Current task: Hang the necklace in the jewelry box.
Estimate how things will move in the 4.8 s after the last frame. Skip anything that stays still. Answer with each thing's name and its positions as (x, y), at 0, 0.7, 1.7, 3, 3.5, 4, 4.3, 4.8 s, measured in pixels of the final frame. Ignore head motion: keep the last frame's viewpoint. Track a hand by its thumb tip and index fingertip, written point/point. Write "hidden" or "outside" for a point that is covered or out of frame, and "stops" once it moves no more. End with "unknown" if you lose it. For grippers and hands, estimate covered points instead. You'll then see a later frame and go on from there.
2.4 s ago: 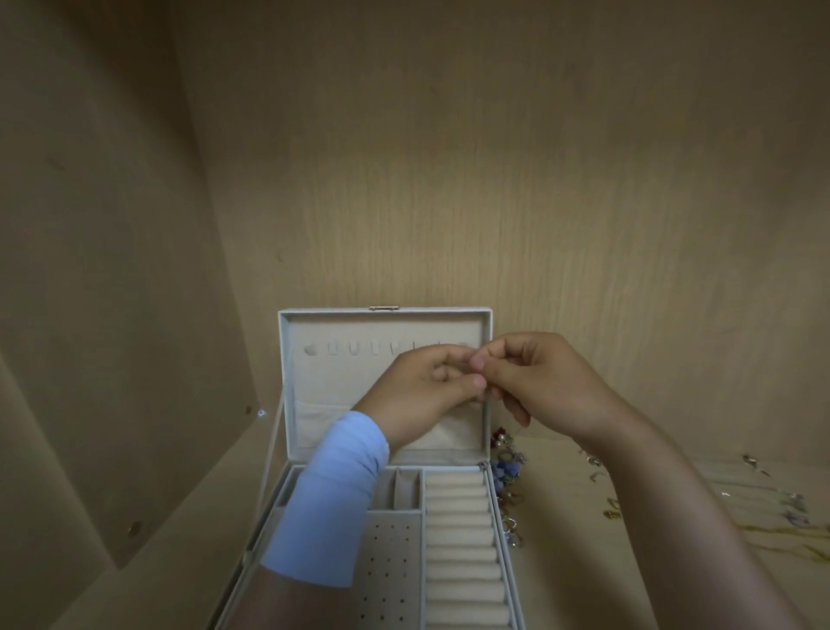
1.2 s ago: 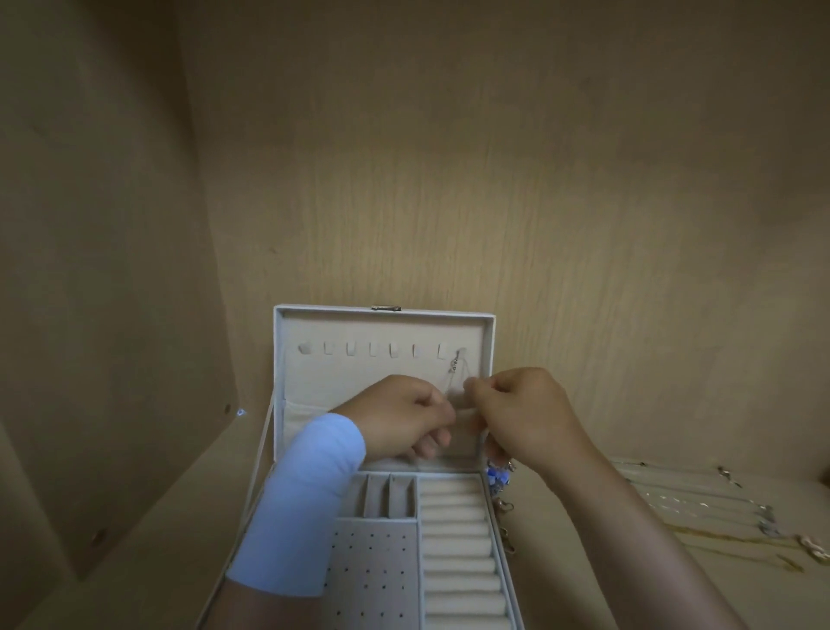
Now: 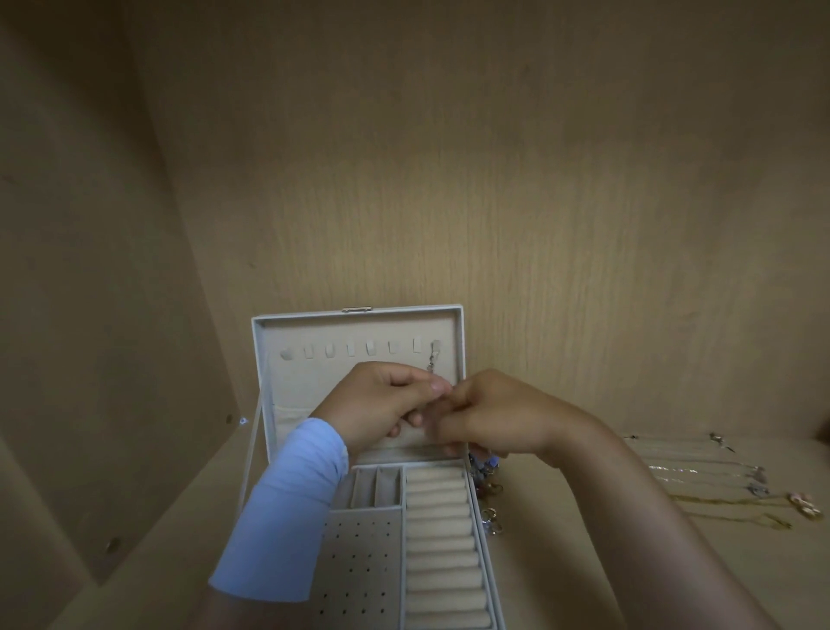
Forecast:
thin gold necklace: (733, 520) (733, 520) (733, 520) (654, 508) (665, 483) (439, 356) (364, 395) (385, 389)
left hand: (439, 383)/(448, 389) (414, 416)/(415, 416) (455, 398)/(454, 386) (595, 480)/(600, 491) (545, 427)/(557, 423) (419, 322)/(424, 305) (381, 339)/(400, 330) (393, 363)/(389, 375)
right hand: (431, 431)/(439, 447) (431, 335)/(428, 357) (480, 387)/(470, 387) (614, 500)/(610, 504) (586, 434)/(574, 448) (441, 321)/(424, 337) (412, 335)/(398, 352) (424, 369)/(419, 380)

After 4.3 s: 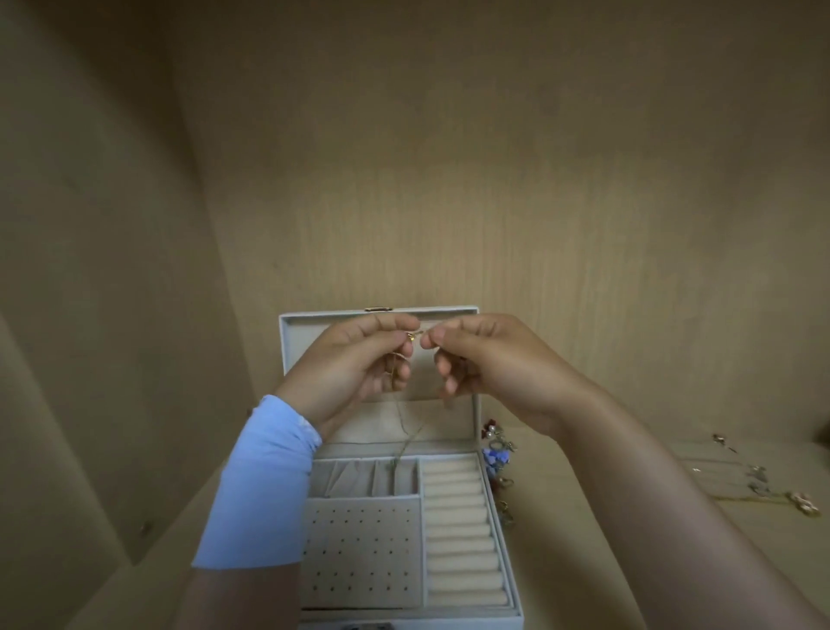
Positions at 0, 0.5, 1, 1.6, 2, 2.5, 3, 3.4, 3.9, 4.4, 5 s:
thin gold necklace: (399, 383) (413, 380) (418, 358) (423, 374) (427, 373) (443, 360) (434, 370) (432, 372) (428, 360) (431, 374) (432, 370)
left hand: (404, 337)/(422, 328) (411, 360)/(407, 371) (410, 336)/(403, 372) (419, 378)/(424, 390) (416, 386)/(430, 388) (462, 410)/(462, 416) (446, 393)/(449, 390) (423, 410)/(423, 392) (419, 418)/(419, 409) (419, 420)/(424, 405) (426, 413)/(421, 401)
right hand: (433, 332)/(420, 348) (441, 365)/(436, 376) (443, 325)/(442, 332) (434, 385)/(431, 403) (424, 396)/(416, 412) (446, 365)/(445, 379) (442, 407)/(445, 424) (444, 369)/(442, 381) (428, 387)/(420, 391) (443, 397)/(437, 395) (448, 388)/(455, 401)

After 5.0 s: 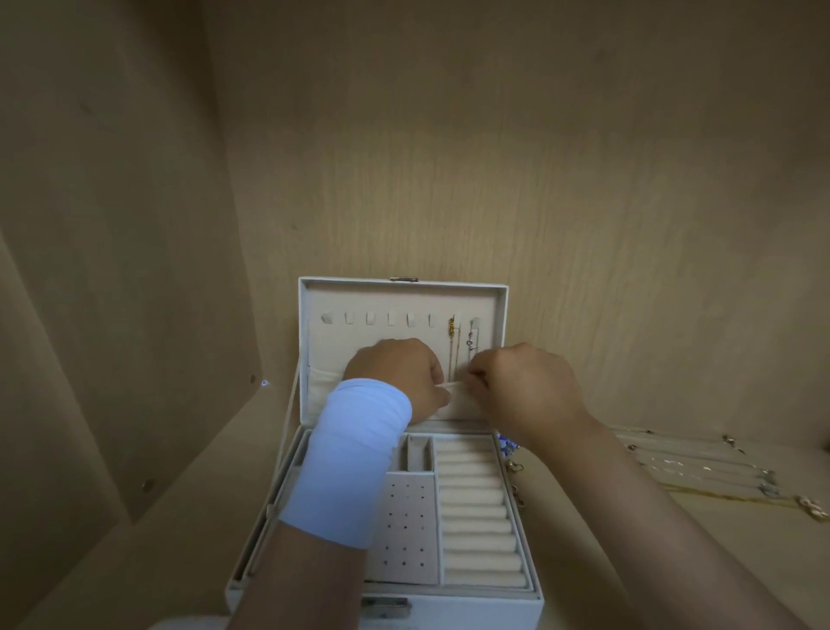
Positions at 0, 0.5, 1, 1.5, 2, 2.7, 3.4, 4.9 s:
gold necklace with large pendant: (726, 496) (726, 496) (738, 488) (811, 509) outside (632, 433) (429, 355) (461, 375)
left hand: (448, 391)/(441, 379) (605, 443)/(600, 438) (624, 485)/(627, 482) (664, 470)/(656, 474) (626, 390)/(633, 403) (511, 292)/(521, 310) (414, 313)/(404, 335) (459, 396)/(460, 401)
right hand: (472, 367)/(477, 382) (620, 443)/(609, 445) (654, 481)/(668, 487) (673, 446)/(676, 464) (678, 408)/(665, 418) (571, 288)/(552, 302) (454, 306)/(456, 320) (459, 344)/(468, 369)

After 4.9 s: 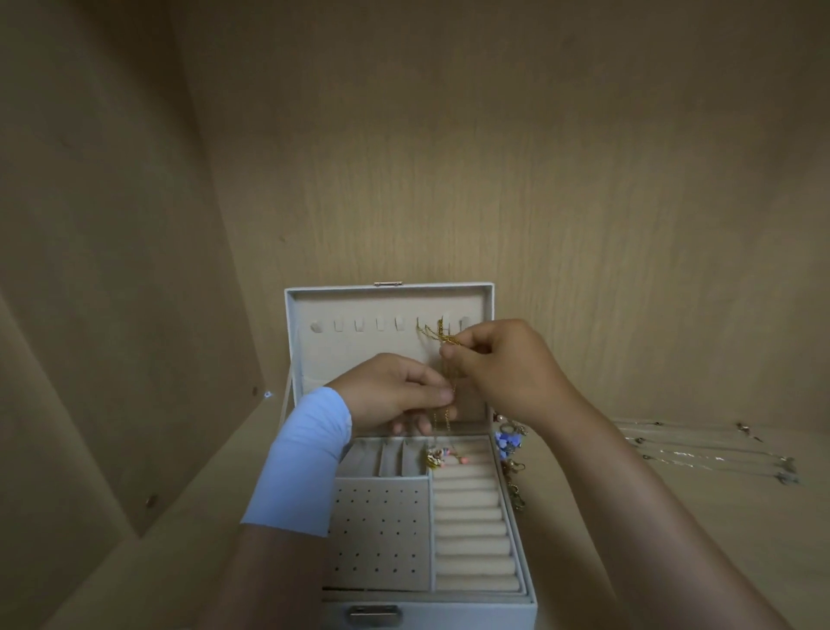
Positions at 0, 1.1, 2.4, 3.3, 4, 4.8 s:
gold necklace with large pendant: (445, 377) (419, 350) stops
silver necklace with gray pendant: (720, 470) (720, 470) (720, 470) (677, 476) (723, 445) (521, 335)
left hand: (448, 397)/(451, 403) (410, 395)/(411, 396) (565, 412)/(567, 416) (627, 470)/(628, 464) (638, 418)/(638, 413) (473, 314)/(480, 328)
right hand: (445, 345)/(456, 370) (421, 310)/(423, 328) (619, 420)/(605, 413) (660, 471)/(651, 465) (649, 402)/(647, 429) (512, 320)/(495, 330)

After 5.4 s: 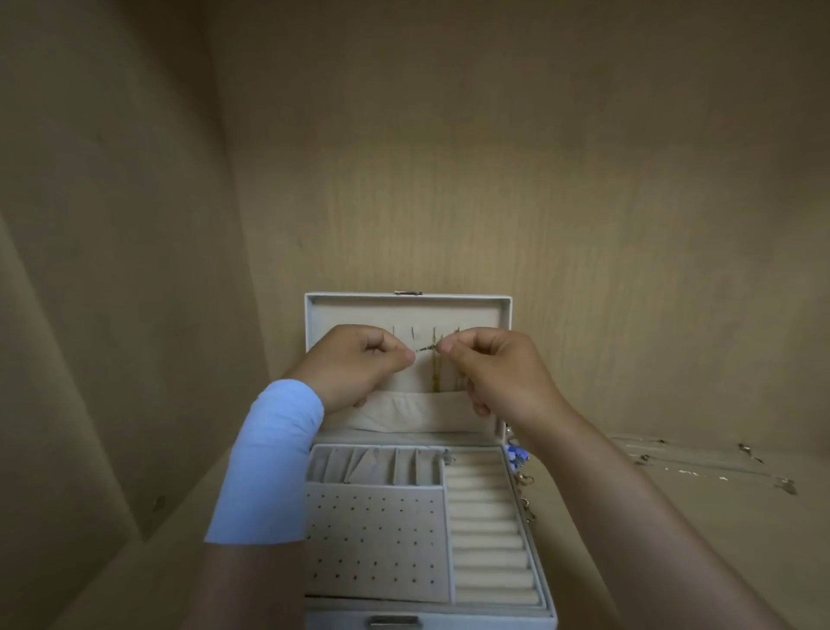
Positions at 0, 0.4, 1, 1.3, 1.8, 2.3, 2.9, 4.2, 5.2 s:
silver necklace with gray pendant: (427, 353) (413, 328) (406, 343) (407, 351) (419, 355) (416, 356) (415, 367) stops
fine sparkly silver necklace: (711, 475) (711, 475) (711, 475) (711, 475) (711, 475) (711, 475) (711, 475) (711, 475) (718, 492)
left hand: (412, 351)/(410, 363) (395, 319)/(391, 340) (394, 347)/(389, 370) (405, 363)/(408, 377) (408, 381)/(421, 374) (431, 386)/(432, 392) (402, 381)/(412, 378) (592, 435)/(589, 438) (601, 470)/(616, 490)
right hand: (443, 341)/(439, 354) (428, 311)/(432, 320) (434, 341)/(423, 347) (398, 391)/(396, 404) (423, 371)/(425, 386) (431, 399)/(438, 420) (433, 356)/(432, 370) (622, 441)/(612, 432) (648, 484)/(640, 481)

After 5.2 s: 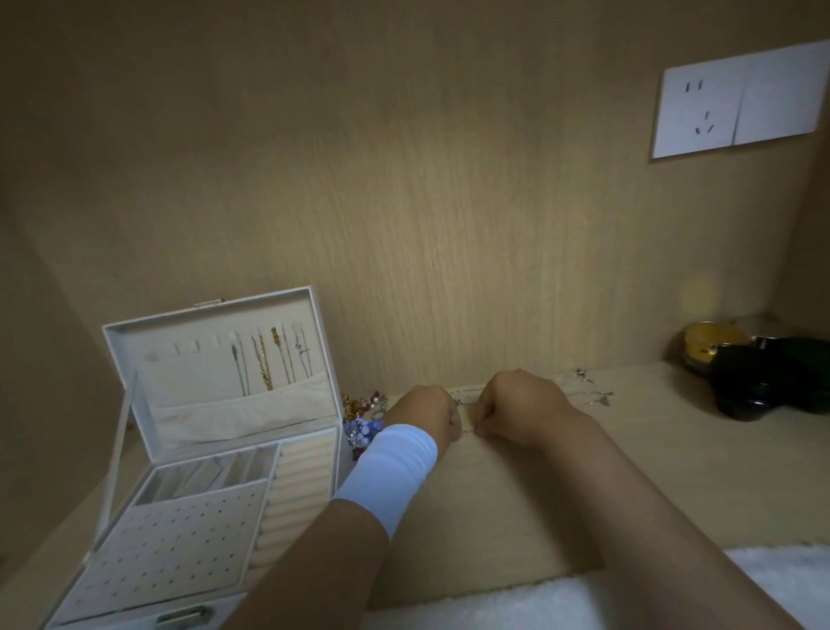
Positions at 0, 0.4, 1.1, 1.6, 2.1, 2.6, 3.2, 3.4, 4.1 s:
fine sparkly silver necklace: (473, 426) (460, 431) (438, 403) (302, 409) (90, 360) (99, 361) (86, 369) (81, 379) (98, 400)
left hand: (441, 425)/(449, 439) (445, 416)/(443, 428) (443, 396)/(444, 395) (353, 389)/(359, 404) (208, 313)/(214, 324) (193, 345)/(182, 363) (190, 353)/(187, 374) (195, 368)/(195, 386) (199, 383)/(206, 382)
right hand: (480, 427)/(475, 426) (468, 438)/(467, 437) (446, 386)/(450, 408) (368, 375)/(364, 388) (259, 303)/(251, 321) (230, 332)/(232, 343) (226, 338)/(222, 348) (219, 367)/(219, 384) (210, 413)/(204, 432)

